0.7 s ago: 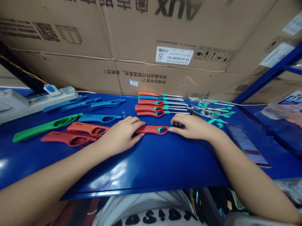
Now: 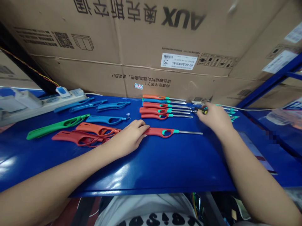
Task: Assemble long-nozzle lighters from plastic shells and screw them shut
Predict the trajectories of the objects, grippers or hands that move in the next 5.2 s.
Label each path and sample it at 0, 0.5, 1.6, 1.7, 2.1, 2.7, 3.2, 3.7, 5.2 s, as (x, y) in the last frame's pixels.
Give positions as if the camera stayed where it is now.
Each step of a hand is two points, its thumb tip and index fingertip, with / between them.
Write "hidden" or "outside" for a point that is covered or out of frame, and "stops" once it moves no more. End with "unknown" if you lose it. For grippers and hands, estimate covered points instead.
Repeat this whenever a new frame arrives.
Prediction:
red long-nozzle lighter: (165, 132) (168, 136) (168, 139) (167, 139) (171, 140) (174, 138) (174, 138) (172, 139) (171, 139)
black and yellow screwdriver: (200, 109) (172, 113) (151, 119) (150, 123) (157, 118) (182, 115) (184, 120) (170, 116) (162, 122)
small screw: hidden hidden (126, 127) (128, 129) (131, 124) (152, 130) (156, 137) (159, 144) (157, 138)
left hand: (145, 133)/(151, 128) (147, 137)/(152, 133) (153, 144)/(161, 137) (153, 147)/(162, 138) (156, 146)/(164, 137) (157, 134)/(157, 130) (159, 140)/(160, 141) (163, 148)/(165, 148) (159, 147)/(162, 141)
right hand: (199, 111)/(200, 110) (174, 116)/(173, 107) (158, 119)/(156, 115) (155, 122)/(153, 118) (167, 114)/(164, 113) (196, 102)/(188, 107) (195, 105)/(190, 111) (159, 125)/(165, 96) (162, 125)/(156, 104)

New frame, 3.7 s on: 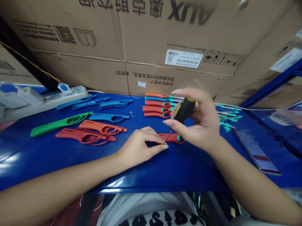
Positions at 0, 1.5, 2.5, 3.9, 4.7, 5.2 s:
black and yellow screwdriver: (180, 116) (169, 120) (177, 125) (177, 125) (173, 122) (181, 124)
small screw: (165, 143) (163, 137) hidden hidden hidden hidden
left hand: (168, 147)/(169, 147) (163, 146)/(165, 140) (164, 148)/(170, 138) (165, 148)/(171, 139) stops
right hand: (166, 124)/(173, 94) (168, 124)/(163, 102) (177, 119)/(170, 111) (175, 117)/(169, 109) (175, 118)/(163, 102) (170, 125)/(169, 115)

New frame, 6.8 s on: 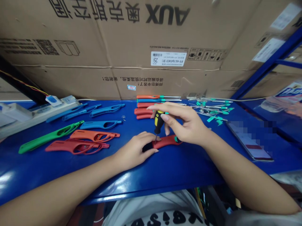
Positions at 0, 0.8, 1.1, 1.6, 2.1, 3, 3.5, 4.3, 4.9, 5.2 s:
red long-nozzle lighter: (173, 140) (169, 141) (163, 143) (164, 143) (162, 141) (157, 90) (157, 94) (155, 94) stops
black and yellow screwdriver: (159, 124) (161, 128) (161, 125) (208, 86) (208, 97) (196, 113) stops
left hand: (159, 151)/(162, 142) (158, 150)/(162, 142) (158, 149)/(161, 143) (147, 149)/(155, 136) (147, 144)/(153, 140) (146, 94)/(147, 93) (148, 94)/(150, 92) (144, 94)/(144, 94) (100, 101)/(99, 100) (103, 113)/(108, 107)
right hand: (162, 117)/(150, 112) (159, 123)/(146, 116) (149, 129)/(144, 114) (196, 84)/(197, 82) (200, 96)/(199, 96) (195, 117)/(191, 113) (195, 117)/(191, 114) (192, 117)/(191, 114) (188, 105)/(195, 112) (185, 106)/(191, 115)

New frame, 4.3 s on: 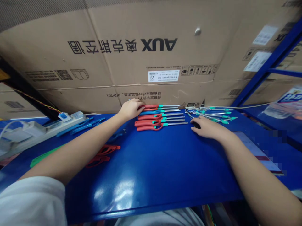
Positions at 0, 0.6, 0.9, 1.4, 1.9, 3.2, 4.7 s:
blue plastic shell half: (110, 123) (110, 123) (111, 122) (118, 116) (154, 149) (158, 145) (152, 143)
blue plastic shell half: hidden hidden hidden (119, 119) (155, 152) (161, 163) (153, 156)
left hand: (144, 107)/(144, 106) (104, 116)/(104, 114) (107, 127)/(112, 120) (117, 123)/(120, 117) (155, 157)/(158, 147) (160, 172)/(160, 157) (145, 159)/(148, 154)
right hand: (192, 127)/(190, 123) (185, 116)/(192, 123) (182, 117)/(189, 126) (176, 122)/(177, 126) (163, 157)/(163, 154) (203, 115)/(201, 114) (198, 113)/(197, 112)

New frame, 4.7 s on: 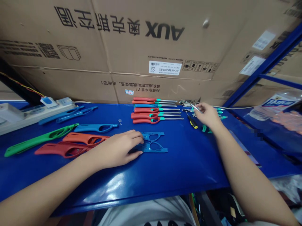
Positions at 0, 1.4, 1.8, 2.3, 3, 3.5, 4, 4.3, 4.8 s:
metal nozzle with wires: (197, 109) (162, 132) (164, 139) (162, 147) (162, 150) (162, 149) stops
left hand: (141, 151)/(144, 146) (142, 137)/(148, 129) (144, 139)/(147, 135) (142, 144)/(147, 142) (141, 143)/(147, 143) (141, 144)/(145, 143) (143, 145)/(147, 144) stops
right hand: (194, 110)/(193, 109) (165, 134)/(158, 131) (166, 143)/(163, 140) (165, 150)/(164, 148) (165, 152)/(165, 153) (166, 151)/(166, 152) (168, 149)/(169, 151) (168, 147)/(170, 151) (162, 146)/(169, 148)

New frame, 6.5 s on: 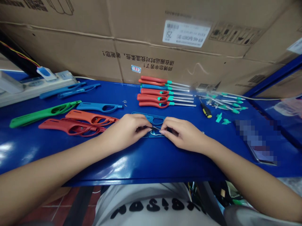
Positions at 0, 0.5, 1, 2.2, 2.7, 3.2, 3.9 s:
right hand: (162, 132)/(163, 134) (163, 140)/(164, 138) (164, 137)/(165, 137) (164, 131)/(165, 132) (163, 129)/(164, 132) (163, 134)/(163, 134) (169, 136)/(169, 135)

